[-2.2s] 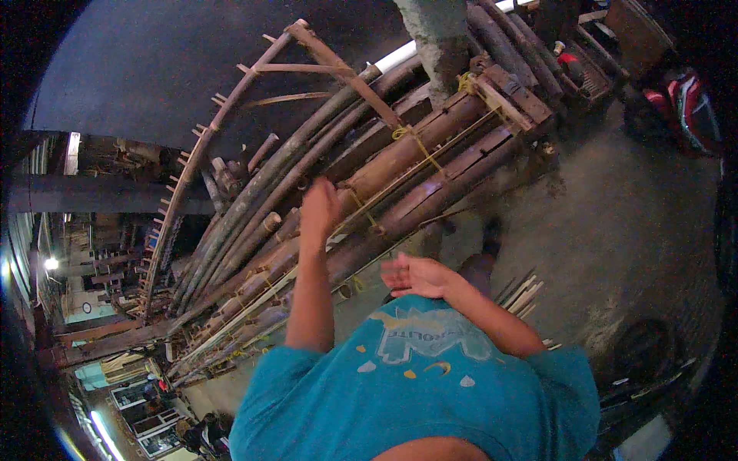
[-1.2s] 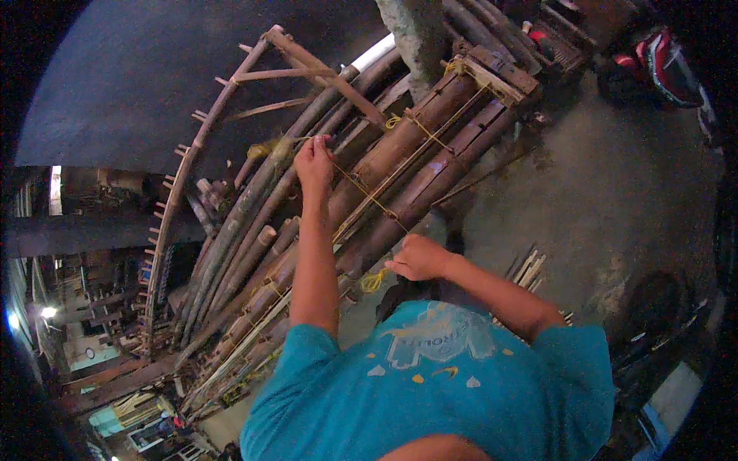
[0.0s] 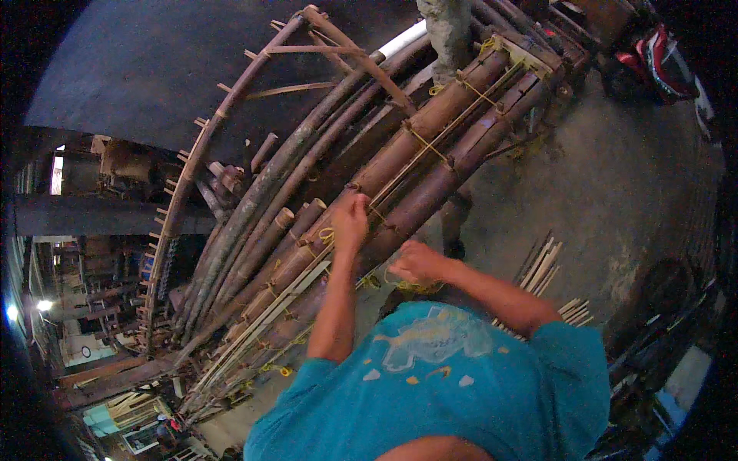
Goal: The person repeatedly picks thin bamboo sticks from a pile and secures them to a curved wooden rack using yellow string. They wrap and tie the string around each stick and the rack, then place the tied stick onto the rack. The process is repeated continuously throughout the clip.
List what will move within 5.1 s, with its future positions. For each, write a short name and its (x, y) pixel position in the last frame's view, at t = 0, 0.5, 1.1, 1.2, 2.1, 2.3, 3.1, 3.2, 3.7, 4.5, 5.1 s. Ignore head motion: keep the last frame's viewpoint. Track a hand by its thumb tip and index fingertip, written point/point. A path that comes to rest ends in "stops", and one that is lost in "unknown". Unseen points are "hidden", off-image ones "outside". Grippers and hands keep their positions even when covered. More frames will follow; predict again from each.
yellow string: (378, 216) (369, 200) (369, 200) (369, 200) (369, 200) (369, 200) (369, 200) (369, 200) (369, 200) (369, 200) hidden
yellow string: (317, 254) (325, 260) (281, 246) (331, 314) (317, 255) stops
yellow string: hidden hidden hidden hidden (271, 317) (203, 298) (275, 303) (284, 304) (255, 330) stops
yellow string: hidden hidden hidden hidden (254, 326) hidden hidden hidden (216, 324) (266, 324) (237, 353)
left hand: (359, 194)/(362, 193) (314, 191)/(311, 189) (321, 258)/(322, 254) (318, 258)/(320, 256) (284, 293)/(284, 286) (288, 295)/(287, 286) (263, 246)/(265, 243) (260, 254)/(261, 248) (269, 315)/(267, 309) (230, 287)/(234, 283) (241, 348)/(238, 340)
right hand: (389, 274)/(404, 272) (358, 298)/(356, 292) (277, 244)/(287, 244) (300, 292)/(311, 289) (297, 312)/(293, 312) (239, 295)/(243, 289) (301, 335)/(301, 327) (312, 329)/(309, 322) (230, 335)/(233, 333) (281, 364)/(289, 364) (236, 363)/(236, 364)

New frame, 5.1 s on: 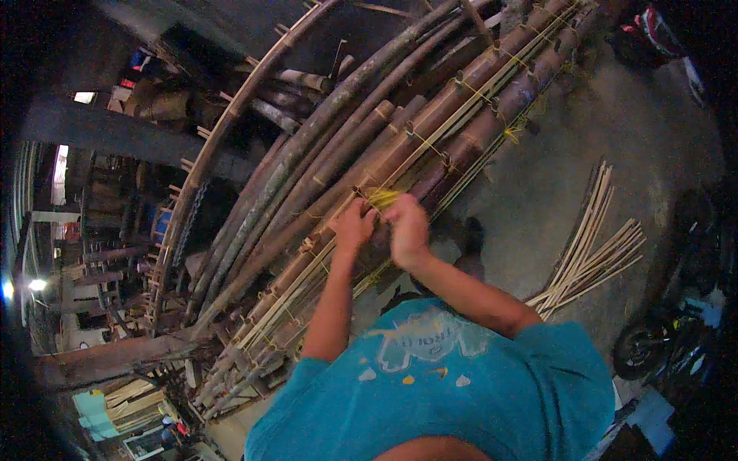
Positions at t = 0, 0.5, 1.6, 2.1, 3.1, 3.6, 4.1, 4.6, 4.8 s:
yellow string: (381, 198) hidden (371, 210) stops
yellow string: hidden (319, 216) (329, 274) (286, 264) (317, 262) (323, 266) stops
yellow string: hidden hidden hidden hidden hidden (295, 291) (240, 309) (288, 309) (286, 303)
left hand: (372, 209)/(361, 201) (363, 205)/(361, 201) (327, 254)/(319, 244) (327, 256)/(323, 243) (293, 212)/(299, 214) (268, 253)/(271, 254) (293, 289)/(289, 285) (274, 291)/(279, 289) (256, 254)/(262, 253)
right hand: (381, 213)/(375, 220) (364, 250)/(372, 247) (356, 253)/(345, 257) (269, 242)/(277, 249) (339, 316)/(352, 315) (462, 319)/(449, 313) (247, 304)/(259, 298) (295, 349)/(307, 348) (302, 343)/(306, 340)

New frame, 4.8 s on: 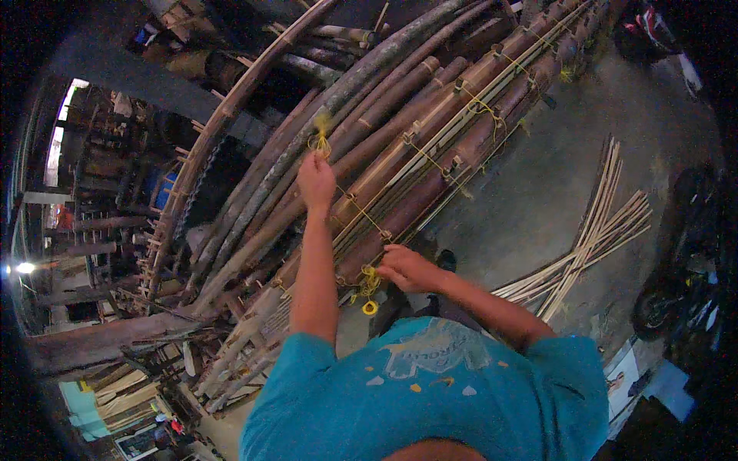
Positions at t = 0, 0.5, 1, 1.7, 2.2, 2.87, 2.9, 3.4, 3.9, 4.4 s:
yellow string: hidden (328, 266) (282, 273) (313, 275) (313, 275) (313, 275) (313, 275) hidden hidden hidden
yellow string: hidden hidden hidden (301, 296) (196, 303) (297, 301) (295, 301) (327, 261) hidden hidden
left hand: (326, 160)/(329, 163) (321, 258)/(317, 253) (320, 258)/(321, 255) (277, 235)/(277, 235) (299, 289)/(297, 283) (262, 248)/(262, 245) (267, 247)/(266, 245) (288, 236)/(286, 228) (391, 195)/(381, 182) (610, 222)/(609, 216)
right hand: (385, 271)/(387, 269) (354, 270)/(349, 274) (287, 256)/(298, 269) (350, 306)/(338, 314) (253, 285)/(266, 279) (315, 351)/(327, 347) (316, 350)/(326, 346) (476, 167)/(485, 158) (535, 167)/(532, 173) (567, 267)/(559, 271)

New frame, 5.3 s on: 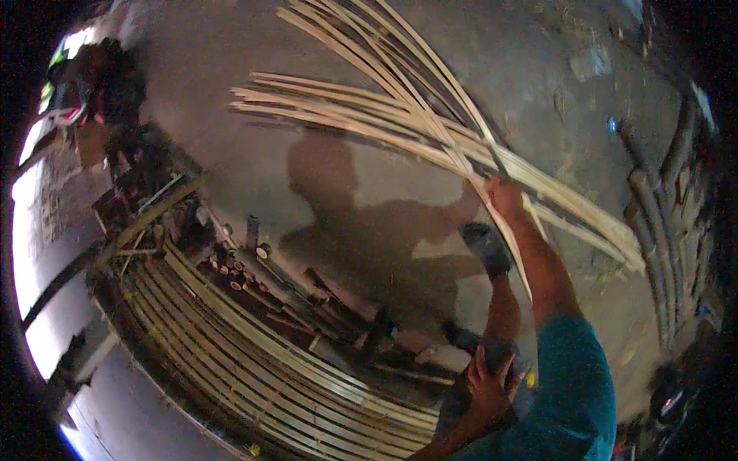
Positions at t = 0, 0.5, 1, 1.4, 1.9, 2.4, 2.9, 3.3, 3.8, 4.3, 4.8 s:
thin bamboo strip: (475, 179) outside outside outside outside (160, 457) (147, 422) (134, 407) (132, 401) (125, 408) (125, 408)
yellow string: hidden hidden hidden hidden hidden (190, 307) (190, 307) (181, 305) (183, 358) (148, 336) (136, 344)
left hand: (519, 377)/(511, 357) (453, 415)/(446, 396) outside outside outside (149, 402)/(149, 400) (136, 355)/(136, 353) (129, 348)/(132, 349) (127, 349)/(131, 347) (123, 363)/(127, 358) (129, 348)/(134, 351)
right hand: (489, 191)/(492, 179) (273, 430)/(278, 400) outside outside (256, 451)/(263, 445) (140, 370)/(148, 365) (125, 332)/(132, 329) (109, 331)/(115, 336) (127, 372)/(132, 361) (113, 360)/(115, 351) (107, 345)/(113, 345)

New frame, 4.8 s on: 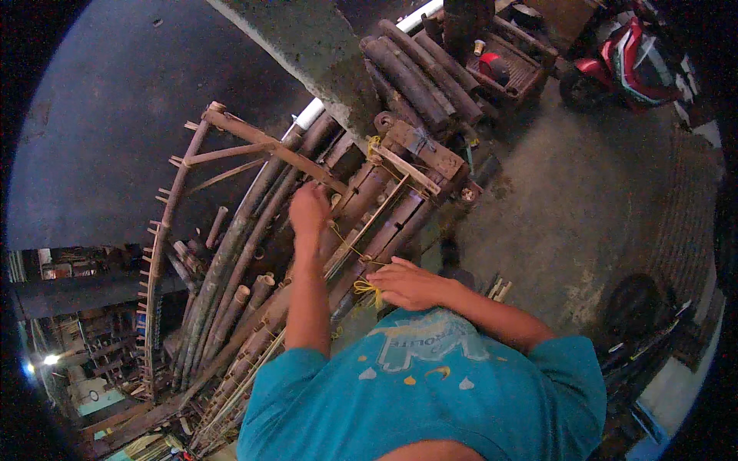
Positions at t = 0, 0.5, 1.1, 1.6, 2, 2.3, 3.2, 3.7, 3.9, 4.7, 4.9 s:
thin bamboo strip: (272, 348) (272, 348) (323, 285) (323, 284) (330, 270) (330, 270) (261, 364) (266, 358) (270, 351) (262, 357) (262, 357)
yellow string: (381, 153) (395, 184) (341, 196) (336, 165) (414, 202) (415, 198) (380, 161) stops
yellow string: hidden hidden hidden hidden hidden hidden (303, 314) (326, 329) (290, 315) (303, 308) (304, 305)
left hand: (329, 192)/(320, 193) (342, 179)/(334, 176) (395, 190)/(395, 190) (398, 187)/(397, 188) (378, 164)/(382, 163) (345, 141)/(341, 141) (297, 298)/(285, 284) (305, 297)/(293, 287) (314, 295)/(301, 292) (274, 269)/(282, 267) (276, 253)/(274, 251)
right hand: (387, 295)/(379, 284) (450, 212)/(442, 212) (306, 207)/(290, 204) (338, 152)/(346, 155) (437, 226)/(439, 228) (472, 197)/(471, 196) (322, 307)/(324, 318) (360, 303)/(359, 313) (312, 321)/(307, 322) (331, 345)/(346, 344) (333, 349)/(336, 339)

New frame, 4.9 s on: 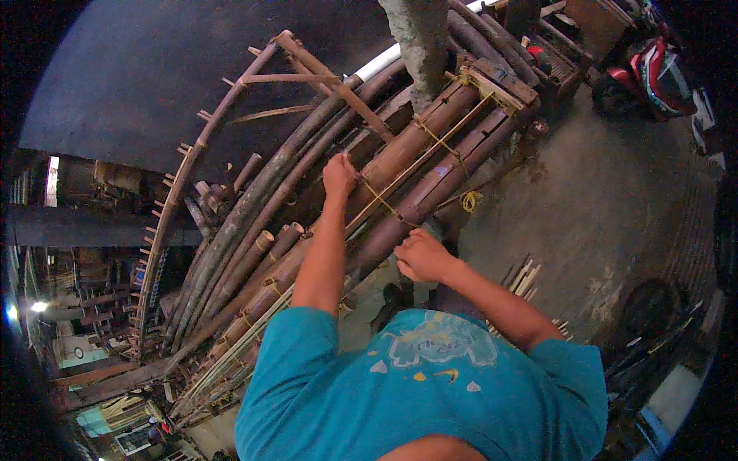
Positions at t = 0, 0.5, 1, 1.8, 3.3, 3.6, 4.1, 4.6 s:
thin bamboo strip: (288, 294) (287, 291) (286, 292) (285, 292) (266, 307) (264, 306) (264, 309) (257, 313)
yellow string: (325, 245) (325, 246) (310, 284) (332, 244) stops
yellow string: hidden hidden hidden hidden (257, 327) (251, 331) (240, 337) (237, 307)
left hand: (349, 156)/(344, 157) (332, 252)/(326, 244) (324, 249)/(329, 246) (277, 265)/(274, 259) (259, 313)/(259, 309) (260, 321)/(261, 315) (263, 317)/(259, 312) (259, 310)/(260, 304)
right hand: (399, 267)/(403, 257) (332, 252)/(328, 255) (298, 261)/(312, 267) (326, 308)/(319, 312) (279, 335)/(271, 335) (191, 379)/(199, 373) (246, 338)/(245, 335) (220, 309)/(233, 297)

